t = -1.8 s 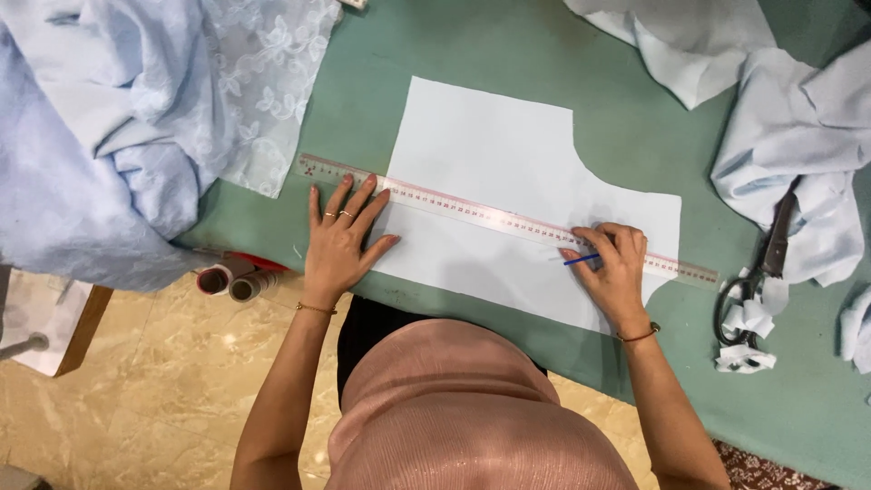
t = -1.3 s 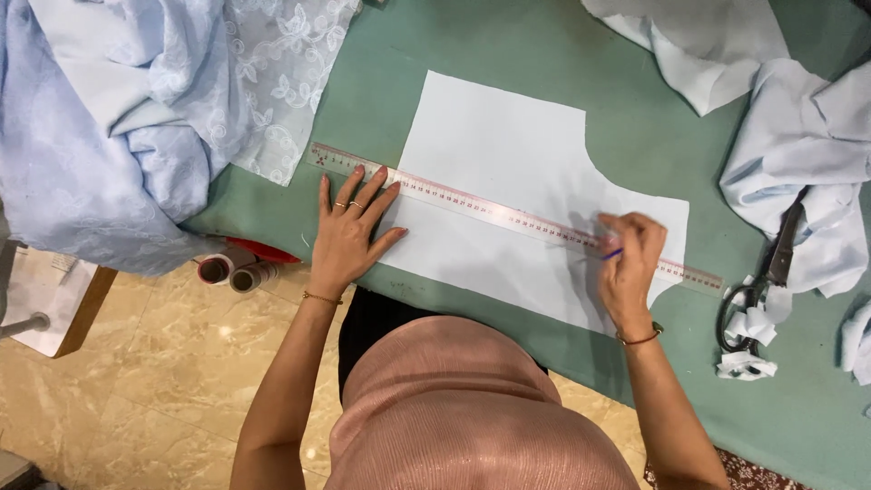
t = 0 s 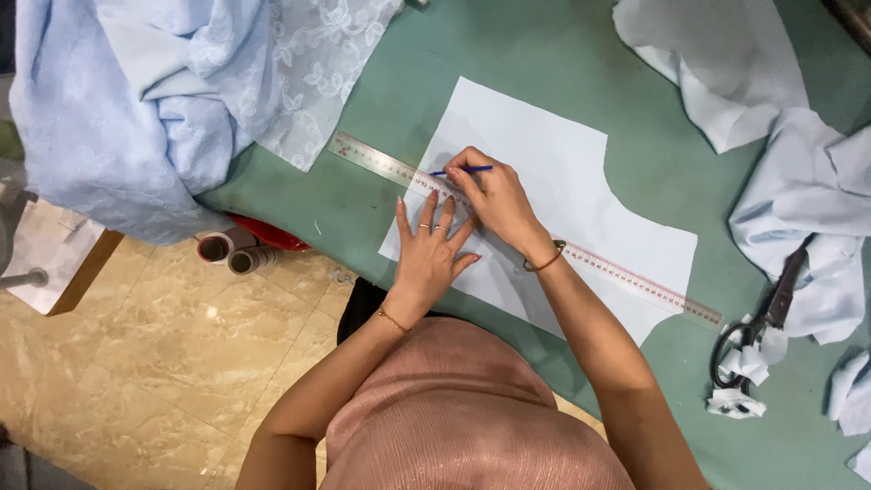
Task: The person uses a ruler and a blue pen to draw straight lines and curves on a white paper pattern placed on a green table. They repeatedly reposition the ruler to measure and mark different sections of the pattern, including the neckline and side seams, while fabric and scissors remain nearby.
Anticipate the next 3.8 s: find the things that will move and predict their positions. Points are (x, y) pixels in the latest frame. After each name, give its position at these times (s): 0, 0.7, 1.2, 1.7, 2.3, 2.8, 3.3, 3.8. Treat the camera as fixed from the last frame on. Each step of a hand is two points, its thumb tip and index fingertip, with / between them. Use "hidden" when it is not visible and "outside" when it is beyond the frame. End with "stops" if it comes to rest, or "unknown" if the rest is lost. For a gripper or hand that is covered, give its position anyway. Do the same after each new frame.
clear ruler with red markings: (524, 230) (521, 229) (523, 228) (533, 225) (408, 134) (427, 152) (423, 154) (420, 159)
blue pen: (463, 170) (573, 227) (587, 226) (599, 240) (466, 287) (457, 287) (438, 188) (433, 187)
left hand: (477, 254)/(474, 215) (480, 254)/(478, 207) (479, 249)/(477, 204) (474, 257)/(467, 210) (438, 265)/(447, 264) (426, 145)/(416, 142) stops
right hand: (453, 169)/(452, 169) (563, 228)/(561, 230) (594, 224)/(584, 222) (561, 251)/(580, 230) (450, 282)/(453, 276) (454, 268)/(445, 249) (439, 195)/(438, 187) (435, 192)/(436, 185)

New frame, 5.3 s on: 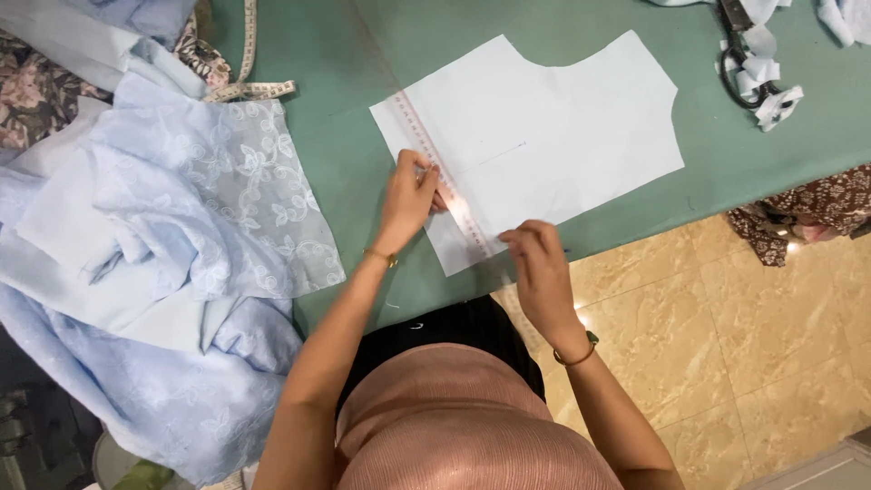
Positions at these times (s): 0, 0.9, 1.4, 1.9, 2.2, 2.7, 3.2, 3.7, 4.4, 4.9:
clear ruler with red markings: (429, 150) (472, 204) (515, 224) (473, 240) (470, 240) (473, 235) (475, 234) (470, 235) (476, 227) (469, 228)
blue pen: (525, 240) (640, 157) (680, 128) (631, 148) (611, 158) (538, 192) (550, 182) (628, 143) (557, 187) (520, 198)
left hand: (436, 169)/(426, 169) (382, 269)/(382, 271) (423, 274)/(423, 263) (393, 291)/(379, 292) (392, 287)/(380, 290) (392, 280)/(380, 291) (393, 279)/(381, 289) (392, 279)/(382, 289) (386, 265)/(378, 275) (383, 268)/(372, 280)
right hand: (519, 239)/(510, 238) (591, 188)/(576, 163) (634, 172)/(612, 152) (654, 123)/(631, 112) (640, 126)/(615, 147) (544, 179)/(541, 190) (552, 174)/(551, 181) (631, 132)/(630, 137) (562, 179)/(558, 190) (522, 189)/(522, 196)

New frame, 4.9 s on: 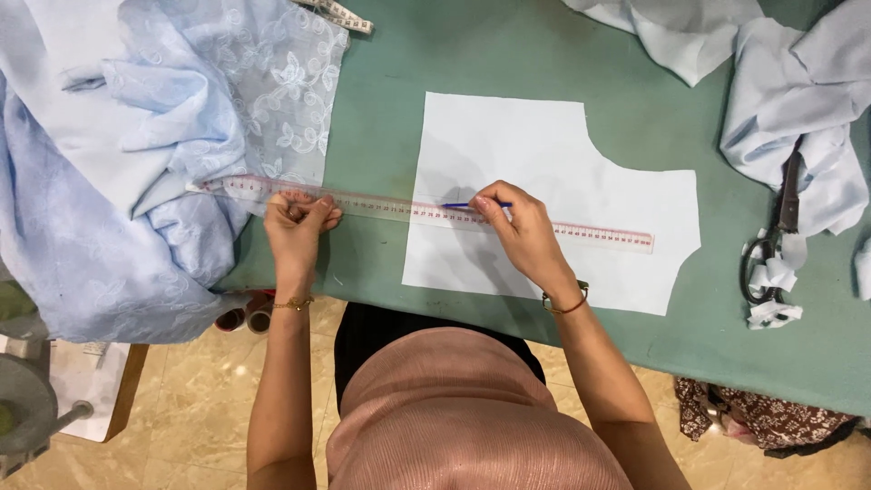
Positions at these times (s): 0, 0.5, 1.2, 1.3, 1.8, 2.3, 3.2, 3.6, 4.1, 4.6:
clear ruler with red markings: (422, 214) (421, 214) (421, 215) (421, 214) (431, 199) (434, 201) (430, 198) (429, 198) (431, 196) (417, 215)
blue pen: (474, 206) (437, 200) (489, 211) (513, 212) (505, 195) (488, 186) (439, 179) (434, 182) (446, 183) (581, 215)
left hand: (325, 198)/(308, 202) (321, 199)/(304, 203) (322, 200)/(304, 203) (322, 199)/(303, 203) (318, 184)/(304, 185) (318, 180)/(301, 179) (317, 177)/(304, 176) (318, 180)/(302, 177) (318, 177)/(304, 177) (312, 195)/(298, 191)
right hand: (479, 198)/(477, 206) (437, 196)/(439, 203) (487, 212)/(486, 218) (512, 215)/(512, 219) (516, 189)/(511, 197) (491, 180)/(490, 188) (444, 173)/(443, 182) (436, 177)/(436, 186) (449, 183)/(447, 190) (594, 220)/(575, 220)

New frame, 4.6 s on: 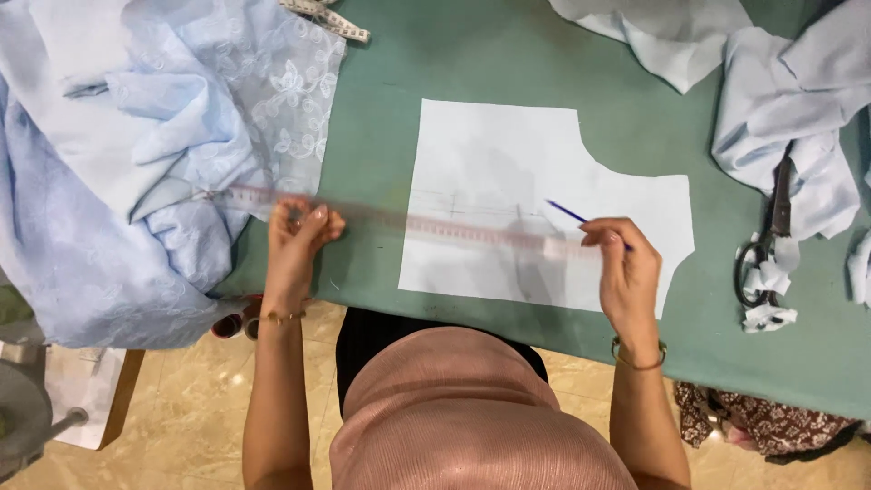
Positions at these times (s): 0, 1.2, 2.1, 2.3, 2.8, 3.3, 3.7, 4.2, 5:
clear ruler with red markings: (425, 227) (706, 65) (610, 132) (605, 129) (602, 118) (600, 119) (604, 118) (502, 209) (563, 241)
blue pen: (588, 223) (528, 290) (577, 214) (573, 212) (573, 207) (488, 179) (504, 265) (528, 350) hidden
left hand: (321, 211)/(307, 207) (495, 87)/(493, 99) (480, 152)/(507, 144) (479, 152)/(504, 143) (481, 152)/(504, 143) (480, 153)/(507, 141) (485, 148)/(504, 138) (447, 238)/(454, 209) (489, 218)/(521, 181)
right hand: (600, 228)/(581, 229) (531, 309)/(526, 286) (576, 224)/(576, 212) (572, 220)/(573, 211) (570, 213)/(572, 204) (469, 183)/(483, 171) (495, 248)/(499, 231) (473, 301)/(485, 302) (508, 303)/(529, 304)

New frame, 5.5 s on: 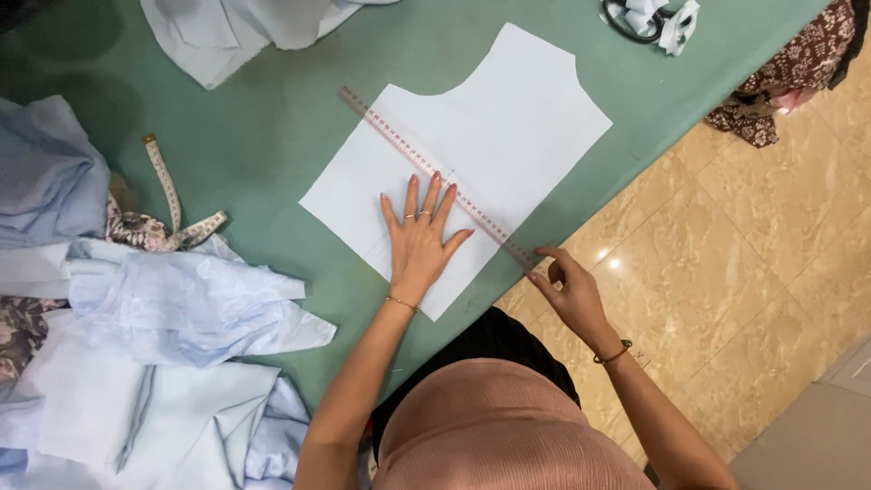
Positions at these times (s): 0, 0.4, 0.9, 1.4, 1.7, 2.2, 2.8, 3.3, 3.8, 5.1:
clear ruler with red markings: (483, 222) (504, 213) (502, 204) (499, 200) (498, 204) (525, 235) (496, 270) stops
blue pen: hidden (574, 164) (615, 94) (614, 89) (608, 84) (491, 177) (521, 160) (510, 167) (510, 170) (481, 155)
white bodice pattern piece: (457, 169) (457, 169) (454, 174) (455, 172) (455, 171) (406, 219) (396, 225) (391, 219) (389, 229) (382, 222)
left hand: (471, 233)/(450, 187) (474, 230)/(454, 185) (476, 234)/(456, 189) (474, 231)/(457, 188) (476, 229)/(456, 187) (466, 241)/(443, 209) (466, 276)/(446, 242) (474, 285)/(461, 279) (440, 225)/(434, 197) (462, 230)/(430, 219)
right hand: (530, 277)/(541, 255) (561, 161)/(575, 136) (551, 86)/(585, 46) (550, 80)/(574, 60) (552, 79)/(567, 69) (467, 192)/(453, 175) (476, 195)/(446, 179) (469, 204)/(446, 177) (458, 190)/(441, 168) (479, 139)/(484, 153)

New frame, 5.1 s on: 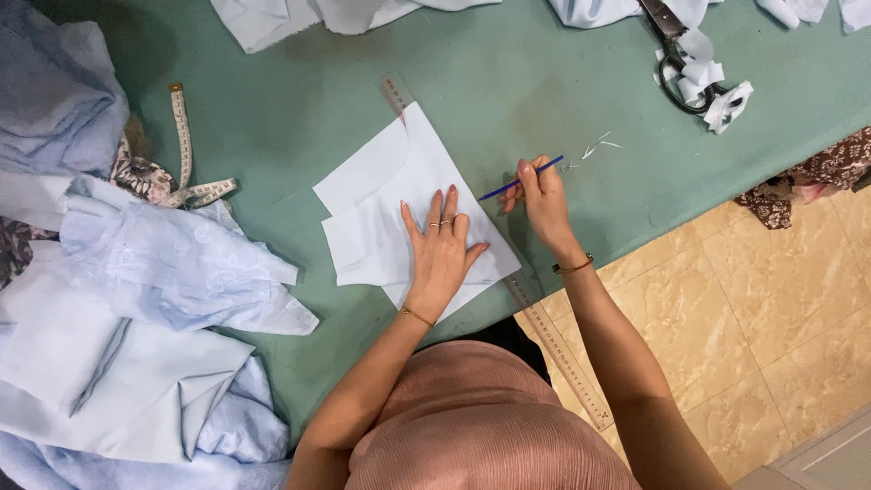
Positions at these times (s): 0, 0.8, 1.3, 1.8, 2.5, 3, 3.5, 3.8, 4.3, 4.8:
clear ruler with red markings: (517, 290) (517, 290) (516, 274) (514, 280) (510, 264) (330, 150) (354, 155) (544, 109) (647, 56) (647, 56)
blue pen: (521, 178) (542, 260) (554, 309) (551, 312) (552, 317) (495, 259) (476, 210) (594, 149) (634, 103) (660, 135)
white bodice pattern piece: (412, 218) (414, 215) (426, 216) (425, 219) (475, 223) (475, 223) (475, 223) (475, 223) (513, 232) (524, 239)
left hand: (485, 245)/(458, 227) (481, 239)/(457, 216) (421, 226)/(403, 202) (425, 222)/(418, 213) (624, 250)/(643, 232) (585, 479)/outside (614, 447)/(653, 469) (630, 358)/(637, 348) (501, 238)/(470, 209) (513, 239)/(480, 209)
right hand: (524, 163)/(524, 177) (566, 270)/(562, 269) (540, 307)/(547, 308) (537, 310)/(543, 310) (540, 316)/(543, 316) (480, 257)/(483, 248) (464, 212)/(470, 207) (576, 146)/(581, 142) (610, 113)/(623, 83) (637, 139)/(648, 129)

